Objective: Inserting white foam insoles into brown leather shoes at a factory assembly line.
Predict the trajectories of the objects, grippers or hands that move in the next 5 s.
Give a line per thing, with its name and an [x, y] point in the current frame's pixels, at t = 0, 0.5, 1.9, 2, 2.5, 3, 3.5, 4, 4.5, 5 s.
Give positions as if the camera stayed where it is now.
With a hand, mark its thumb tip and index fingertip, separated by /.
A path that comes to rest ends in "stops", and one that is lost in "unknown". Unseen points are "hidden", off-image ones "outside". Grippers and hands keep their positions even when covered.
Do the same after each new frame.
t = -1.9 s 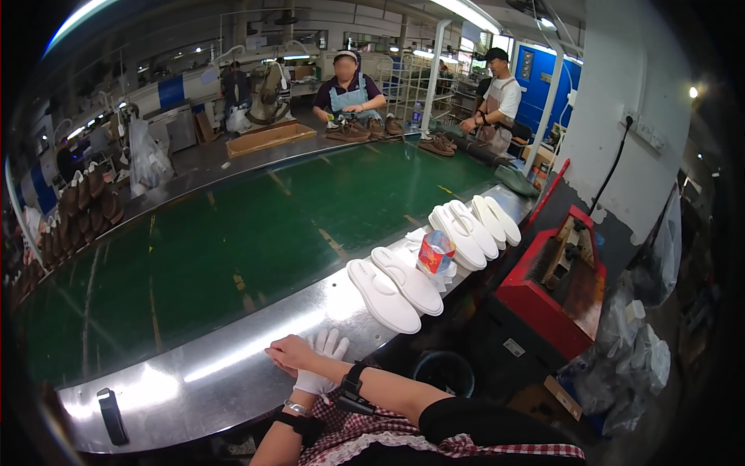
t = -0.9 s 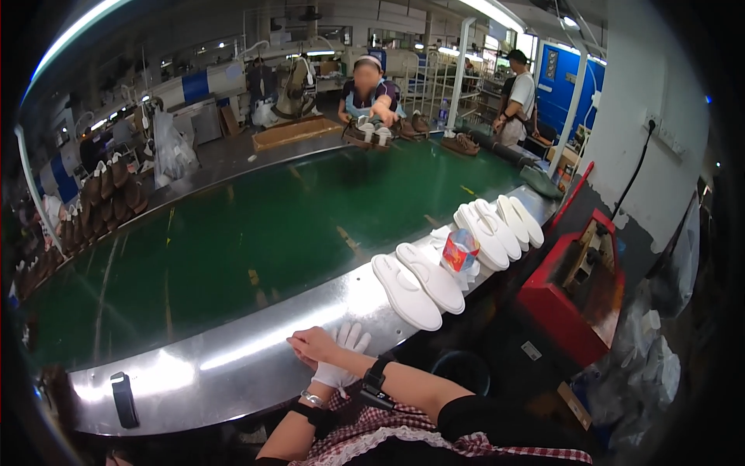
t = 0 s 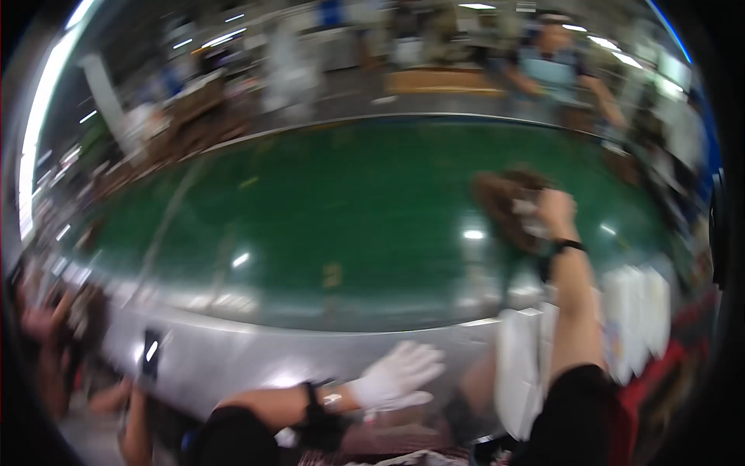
brown leather shoe: [503, 210] [459, 229] [331, 401] [332, 398] [326, 403] [332, 411] stops
brown leather shoe: [530, 196] [488, 220] [402, 404] [403, 402] [384, 404] [390, 405] stops
white foam insole: [518, 367] [518, 367] [518, 367] [518, 367] [518, 367] [518, 367] [522, 364] [540, 369] [648, 414] [629, 440]
white foam insole: [548, 344] [548, 344] [548, 344] [548, 344] [548, 344] [548, 344] [550, 354] [563, 386] hidden [632, 453]
left hand: [430, 397]/[440, 367] [422, 335]/[404, 303] [343, 339]/[350, 332] [344, 338]/[350, 330] [339, 366]/[340, 356] [515, 411]/[493, 380] [515, 374]/[503, 357] [542, 424]/[545, 395] outside/[603, 442] [543, 459]/[552, 438]
right hand: [540, 208]/[552, 200] [489, 239]/[487, 221] [400, 329]/[418, 337] [400, 330]/[416, 337] [375, 365]/[391, 352] [556, 381]/[570, 378] [557, 380]/[575, 371] [558, 436]/[562, 420] outside [620, 452]/[616, 449]

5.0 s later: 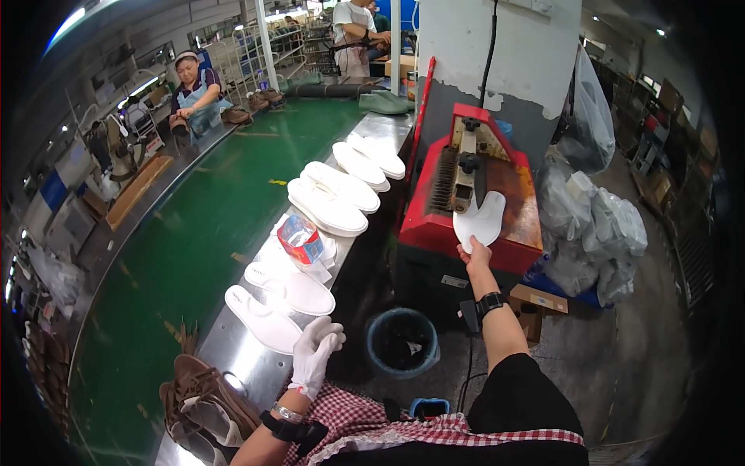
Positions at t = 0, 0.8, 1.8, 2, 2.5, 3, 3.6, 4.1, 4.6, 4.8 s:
brown leather shoe: [190, 428] [190, 428] [190, 428] [190, 428] [190, 428] [199, 436] [204, 453] [196, 454] [203, 450] [203, 446]
white foam insole: [467, 223] [328, 178] outside [148, 452] [116, 394] [171, 393] [163, 421] [162, 428] stops
white foam insole: [488, 220] [360, 179] [164, 446] [157, 422] [150, 403] [188, 420] [206, 453] [200, 456] [216, 447] [233, 453]
small red and blue container: [300, 240] [300, 240] [305, 245] [321, 233] [292, 249] stops
left hand: [335, 336]/[329, 319] [305, 278]/[318, 269] outside/[194, 465] [203, 454]/[194, 449] [150, 436]/[125, 416] [189, 424]/[181, 414] [188, 433]/[190, 433] [189, 436]/[190, 437] stops
right hand: [472, 235]/[466, 239] [357, 218]/[347, 223] [301, 229]/[291, 222] [312, 202]/[317, 200] [193, 374]/[157, 375] [232, 410]/[193, 386] [238, 456]/[230, 439] [228, 454]/[225, 441] [248, 449]/[246, 442] [253, 445]/[246, 435]

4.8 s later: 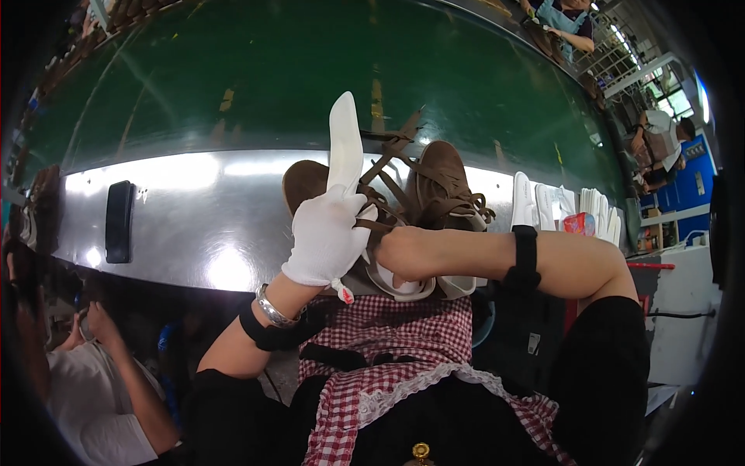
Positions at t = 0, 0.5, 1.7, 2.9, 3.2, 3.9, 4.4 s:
brown leather shoe: [368, 233] [345, 211] [374, 210] stops
brown leather shoe: [449, 207] [449, 207] [437, 211] [438, 206] [439, 212] [436, 211] [422, 197]
white foam insole: [343, 151] [351, 149] [542, 271] [461, 227] [459, 234] [456, 245] hidden
left hand: [369, 212]/[364, 206] [377, 223]/[378, 220] [447, 213]/[460, 188] [458, 213]/[447, 200] [459, 217]/[450, 205] [461, 221]/[452, 209] [454, 254]/[450, 235]
right hand: [397, 282]/[401, 266] [399, 269]/[391, 262] [531, 282]/[552, 257] [457, 247]/[467, 246] [459, 260]/[465, 258] [467, 263]/[467, 258] [483, 253]/[489, 226]

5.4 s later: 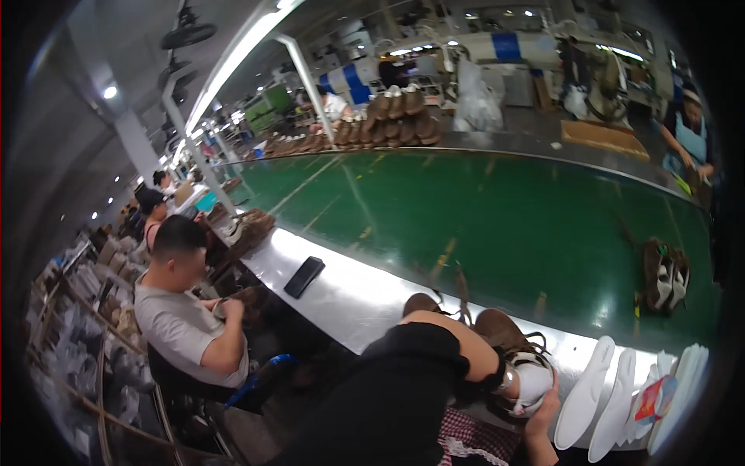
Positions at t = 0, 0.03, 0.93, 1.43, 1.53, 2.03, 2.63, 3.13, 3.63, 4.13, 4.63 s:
brown leather shoe: [424, 310] [424, 310] [401, 343] [403, 339] [405, 340] [411, 340] [395, 342] [426, 346] [431, 339] [426, 346] [429, 338]
brown leather shoe: [512, 355] [503, 347] [503, 359] [503, 359] [503, 359] [503, 359] [498, 360] [498, 351] [488, 353] [506, 350] [491, 332]
white foam insole: hidden hidden [523, 382] [523, 382] [523, 382] [523, 382] [512, 381] [505, 380] [480, 393] [502, 385] hidden
left hand: [524, 390]/[531, 381] [527, 388]/[535, 380] [426, 380]/[428, 371] [413, 375]/[423, 362] [426, 378]/[434, 369] [449, 388]/[447, 389] [429, 386]/[435, 371] [426, 374]/[410, 342] [413, 373]/[415, 338] [443, 413]/[444, 398] [453, 375]/[444, 367]
right hand: [543, 387]/[539, 364] [545, 386]/[539, 363] [406, 409]/[406, 402] [414, 390]/[418, 386] [416, 392]/[422, 380] [418, 393]/[424, 378] [520, 362]/[529, 339] [520, 367]/[528, 371] [500, 385]/[509, 377] [477, 428]/[488, 410] [442, 404]/[459, 392]

